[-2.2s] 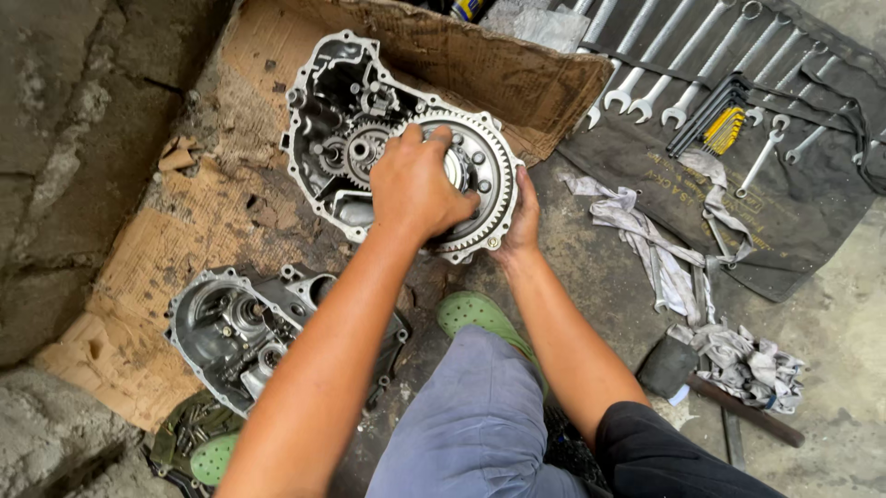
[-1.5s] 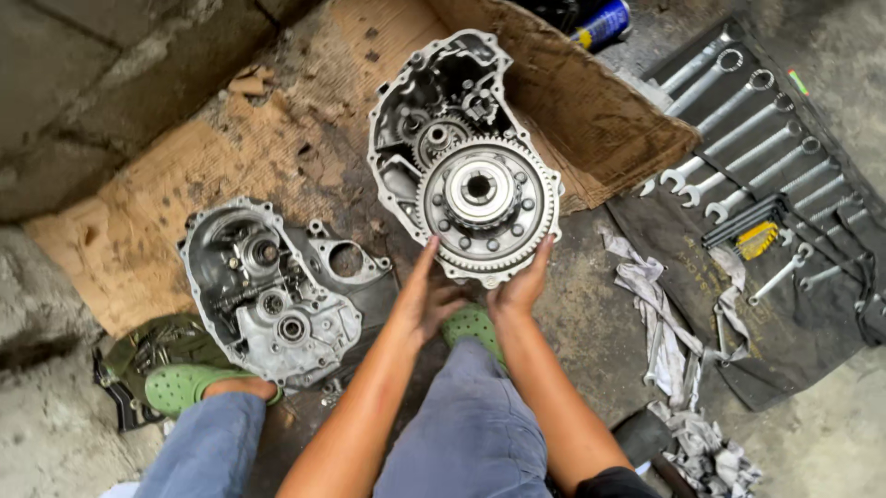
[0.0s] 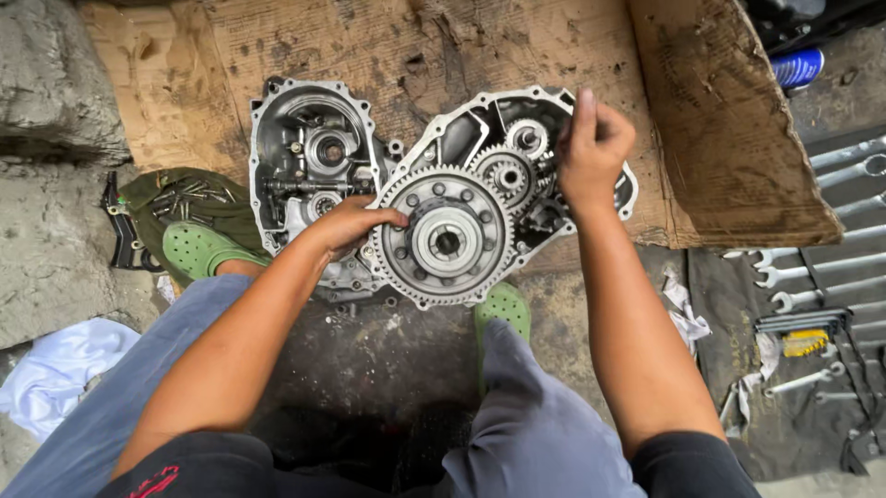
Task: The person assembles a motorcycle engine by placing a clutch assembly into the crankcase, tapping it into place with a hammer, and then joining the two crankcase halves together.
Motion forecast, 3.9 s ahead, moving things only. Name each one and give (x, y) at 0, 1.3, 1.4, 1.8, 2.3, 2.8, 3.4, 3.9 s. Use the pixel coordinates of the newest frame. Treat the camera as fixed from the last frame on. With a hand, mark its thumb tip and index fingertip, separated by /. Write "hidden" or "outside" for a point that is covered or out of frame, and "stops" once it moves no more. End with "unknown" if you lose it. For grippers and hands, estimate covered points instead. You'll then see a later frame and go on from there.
crankcase half with gears: (496, 196) (469, 202) (468, 200) (482, 171) (453, 159) (478, 183) stops
large ring gear clutch assembly: (444, 238) (399, 257) (398, 257) (430, 192) (383, 147) (407, 219) stops
left hand: (401, 217)/(404, 211) (425, 264)/(383, 230) (425, 262)/(385, 229) (466, 213)/(450, 149) (398, 170)/(370, 106) (435, 242)/(393, 197) (438, 238)/(394, 199) (432, 246)/(390, 201)
right hand: (603, 85)/(585, 129) (480, 150)/(490, 177) (482, 150)/(491, 176) (560, 107)/(546, 141) (500, 125)/(501, 153) (498, 123)/(497, 152) (503, 134)/(510, 152) (481, 155)/(508, 177)

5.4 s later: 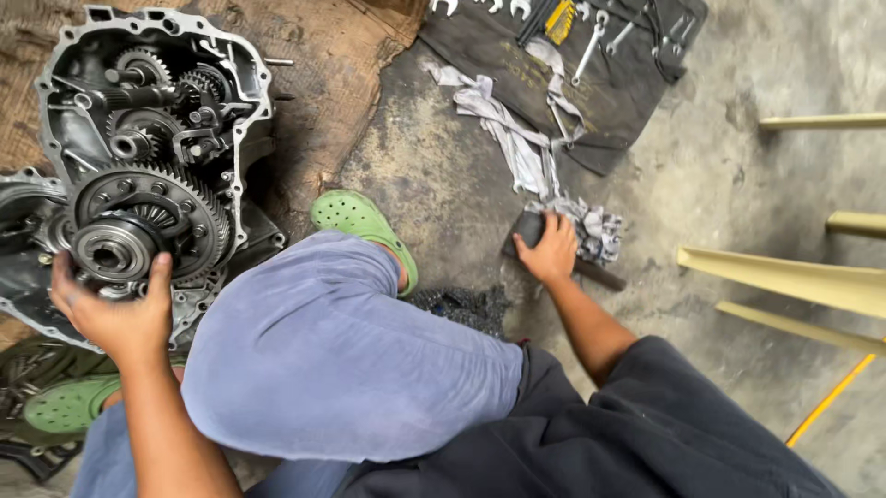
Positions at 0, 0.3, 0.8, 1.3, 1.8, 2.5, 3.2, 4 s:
black rubber mallet: (543, 246) (542, 255) (564, 106) outside (256, 228) outside (106, 132) (280, 167)
left hand: (160, 272)/(66, 259) (126, 324)/(111, 332) (127, 278)/(154, 278) (99, 249)/(89, 254) (101, 250)/(94, 251) (147, 232)/(181, 248) (149, 224)/(175, 242) (136, 228)/(163, 242)
right hand: (505, 232)/(536, 206) (514, 265)/(548, 228) (562, 205)/(592, 175) outside (279, 230)/(293, 221) (150, 149)/(167, 140) (211, 153)/(245, 161) (313, 202)/(331, 215)

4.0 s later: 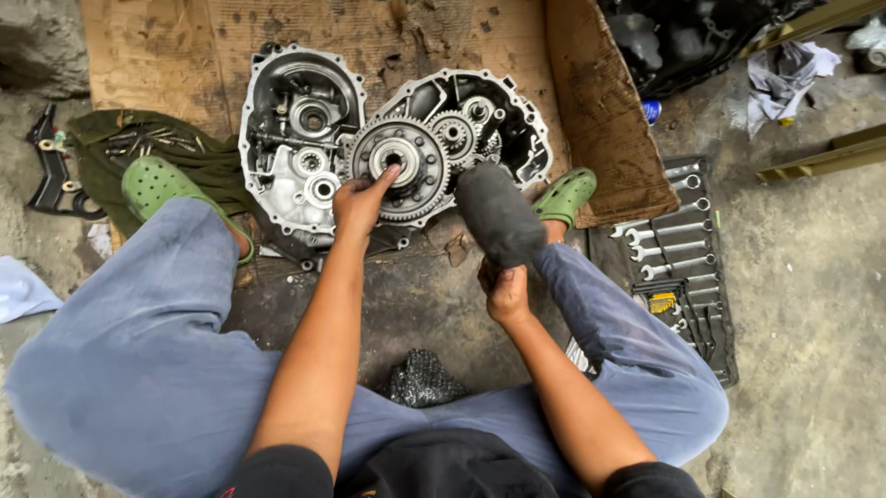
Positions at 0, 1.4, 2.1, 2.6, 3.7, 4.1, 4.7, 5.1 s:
black rubber mallet: (500, 228) (418, 239) (466, 57) (499, 127) (390, 240) (356, 153) (422, 118) (418, 123)
left hand: (394, 170)/(377, 185) (277, 122)/(275, 131) (384, 169)/(368, 184) (381, 163)/(369, 181) (263, 125)/(276, 143) (222, 115)/(237, 122) (290, 116)/(291, 120) (301, 122)/(302, 129)
right hand: (498, 263)/(485, 277) (448, 262)/(457, 259) (482, 146)/(476, 176) (502, 205)/(496, 225) (421, 268)/(436, 272) (378, 216)/(393, 227) (441, 163)/(452, 181) (462, 155)/(472, 175)

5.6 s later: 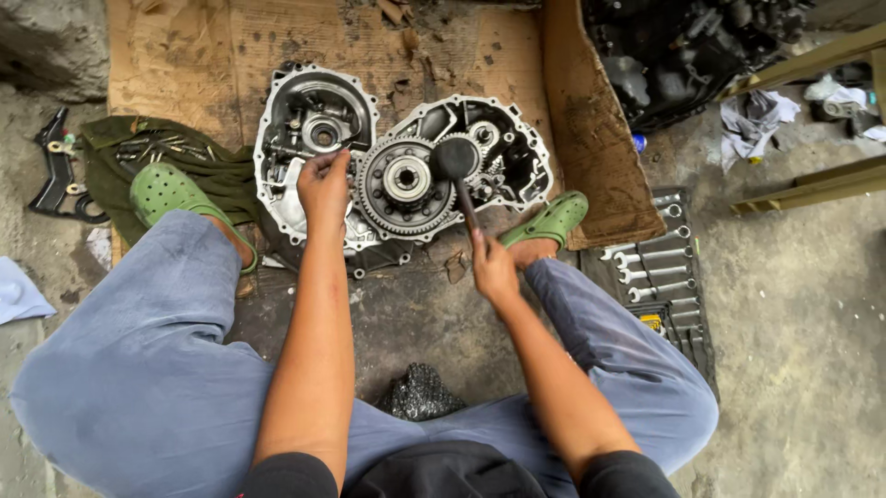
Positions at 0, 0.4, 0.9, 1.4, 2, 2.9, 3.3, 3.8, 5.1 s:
black rubber mallet: (460, 180) (472, 216) (565, 209) (571, 201) (565, 201) (397, 272) (379, 234) (475, 177) (472, 71)
left hand: (344, 148)/(341, 155) (431, 174)/(382, 156) (426, 184)/(399, 154) (423, 179)/(396, 154) (427, 177)/(395, 151) (262, 102)/(266, 108) (179, 102)/(189, 104) (349, 138)/(323, 138) (421, 196)/(401, 242)
right hand: (479, 229)/(482, 236) (494, 262)/(494, 269) (554, 262)/(526, 274) (558, 255)/(528, 267) (545, 259)/(518, 269) (435, 306)/(446, 308) (420, 288)/(433, 292) (472, 236)/(467, 255) (502, 159)/(504, 187)

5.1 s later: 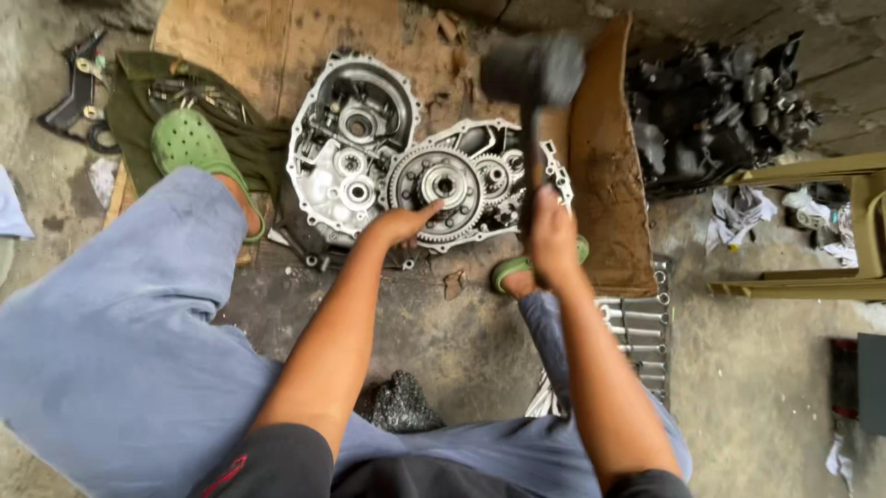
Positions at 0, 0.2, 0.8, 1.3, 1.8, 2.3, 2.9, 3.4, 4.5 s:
black rubber mallet: (533, 104) (464, 194) (437, 207) (369, 208) (416, 239) (465, 267) (512, 171) (500, 165) hidden
left hand: (447, 208)/(414, 248) (428, 238)/(392, 247) (343, 158)/(333, 172) (267, 128)/(277, 143) (265, 123)/(275, 138) (302, 114)/(311, 129) (310, 115)/(318, 130) (306, 114)/(312, 128) (374, 194)/(385, 221)
right hand: (541, 192)/(533, 219) (508, 241)/(504, 256) (457, 266)/(452, 278) (396, 261)/(403, 275) (436, 292)/(439, 301) (486, 313)/(493, 313) (511, 248)/(502, 260) (504, 221)/(497, 241) (553, 404)/(549, 418)

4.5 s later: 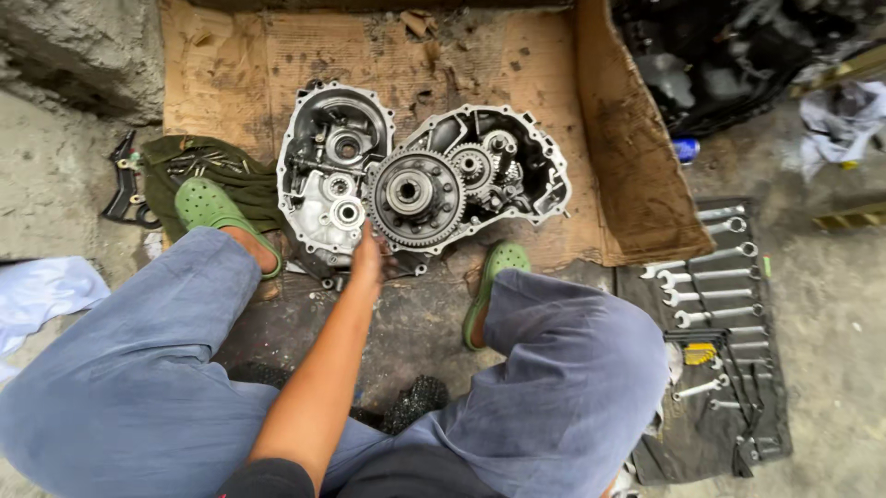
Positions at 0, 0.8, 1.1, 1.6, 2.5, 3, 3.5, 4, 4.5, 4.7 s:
crankcase half with gears: (467, 176) (464, 194) (470, 190) (509, 175) (558, 168) (557, 152) (563, 151) (561, 168) (561, 156) (554, 142)
large ring gear clutch assembly: (414, 196) (410, 209) (426, 199) (492, 132) (614, 138) (621, 123) (627, 124) (630, 131) (617, 119) (613, 108)
left hand: (366, 212)/(387, 234) (381, 254)/(418, 264) (374, 252)/(408, 260) (437, 144)/(426, 157) (628, 106)/(601, 75) (509, 82)/(484, 89) (465, 120)/(469, 134) (479, 114)/(477, 121) (471, 123)/(467, 136) (482, 93)/(465, 106)
right hand: (612, 388)/(613, 404) (502, 133)/(512, 123) (472, 141)/(485, 124) (550, 181)/(561, 188) (622, 218)/(606, 207) (647, 171)/(624, 166) (646, 179)/(625, 171) (654, 173)/(624, 170) (642, 160)/(611, 164) (645, 164)/(616, 161)

